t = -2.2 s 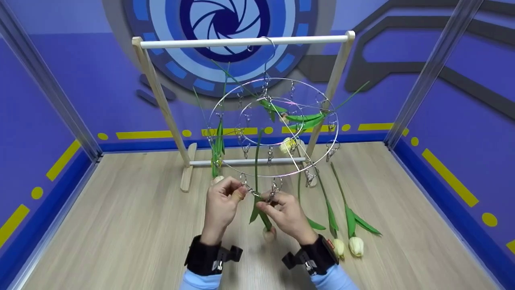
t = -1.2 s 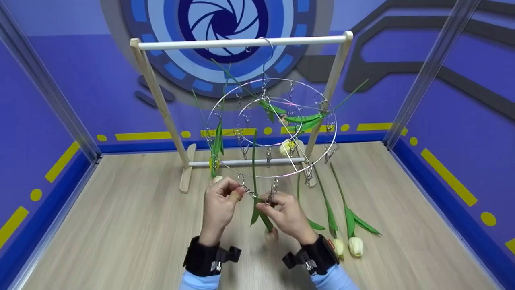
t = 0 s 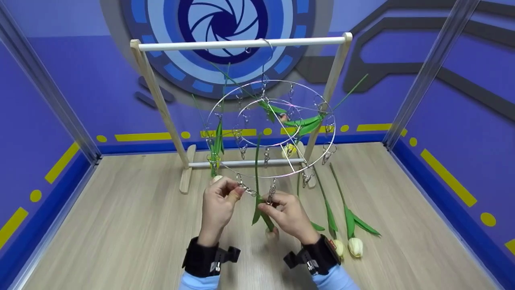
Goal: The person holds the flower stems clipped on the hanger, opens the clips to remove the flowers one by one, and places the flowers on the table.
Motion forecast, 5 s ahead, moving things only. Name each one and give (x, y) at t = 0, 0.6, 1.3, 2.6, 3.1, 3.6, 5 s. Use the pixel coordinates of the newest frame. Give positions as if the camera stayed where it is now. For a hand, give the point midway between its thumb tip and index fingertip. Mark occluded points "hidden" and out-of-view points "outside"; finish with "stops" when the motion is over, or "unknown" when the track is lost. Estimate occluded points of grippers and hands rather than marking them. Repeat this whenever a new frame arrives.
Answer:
pale pink tulip: (258, 200) (259, 200) (260, 201) (267, 200) (278, 201) (290, 199) (305, 194)
left hand: (246, 190) (244, 188) (238, 181) (241, 180) (244, 180) (247, 182) (251, 186)
right hand: (262, 207) (262, 208) (263, 209) (269, 209) (280, 209) (292, 207) (305, 203)

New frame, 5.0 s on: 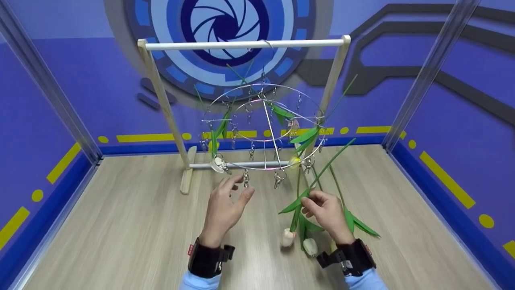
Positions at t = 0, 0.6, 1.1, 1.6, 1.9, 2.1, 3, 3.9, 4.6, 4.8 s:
pale pink tulip: (305, 195) (301, 201) (297, 205) (298, 207) (297, 207) (297, 207) (288, 213) stops
right hand: (305, 204) (302, 208) (297, 212) (300, 213) (299, 214) (299, 214) (293, 220) stops

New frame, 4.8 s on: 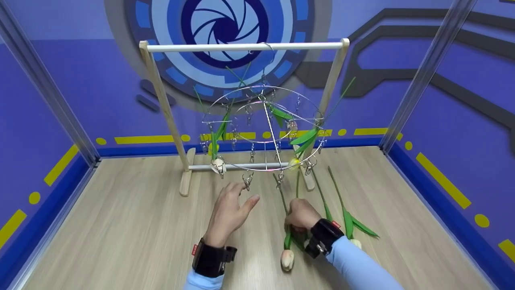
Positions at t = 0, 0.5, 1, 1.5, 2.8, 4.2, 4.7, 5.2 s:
left hand: (255, 193) (256, 194) (256, 194) (256, 194) (275, 187) (262, 191) (244, 188) (229, 185)
right hand: (293, 224) (294, 222) (296, 215) (303, 213) (316, 202) (318, 201) (319, 194) (324, 164)

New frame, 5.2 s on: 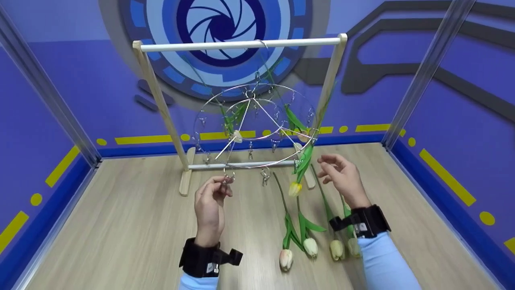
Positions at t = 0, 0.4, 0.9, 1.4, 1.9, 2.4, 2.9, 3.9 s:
yellow tulip: (309, 148) (310, 153) (314, 159) (309, 168) (294, 181) (274, 191) (258, 190) (260, 186)
left hand: (227, 185) (222, 180) (218, 186) (250, 195) (281, 198) (275, 194) (270, 191) (270, 190)
right hand: (323, 163) (316, 153) (316, 161) (311, 168) (297, 179) (280, 186) (279, 183) (262, 170)

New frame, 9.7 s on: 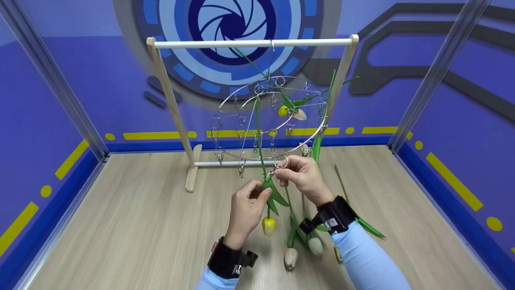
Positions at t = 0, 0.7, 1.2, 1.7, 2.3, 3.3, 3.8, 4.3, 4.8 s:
yellow tulip: (266, 179) (266, 179) (267, 180) (268, 181) (268, 182) (270, 184) (272, 189) (270, 193) (265, 201)
round metal clip hanger: (270, 118) (270, 117) (271, 117) (271, 117) (272, 117) (259, 119) (267, 126) (265, 123) (270, 126)
left hand: (274, 192) (274, 193) (274, 194) (273, 195) (274, 198) (273, 199) (275, 201) (272, 204) (264, 211)
right hand: (280, 174) (280, 174) (281, 175) (281, 175) (285, 172) (292, 163) (303, 158) (312, 163) (324, 170)

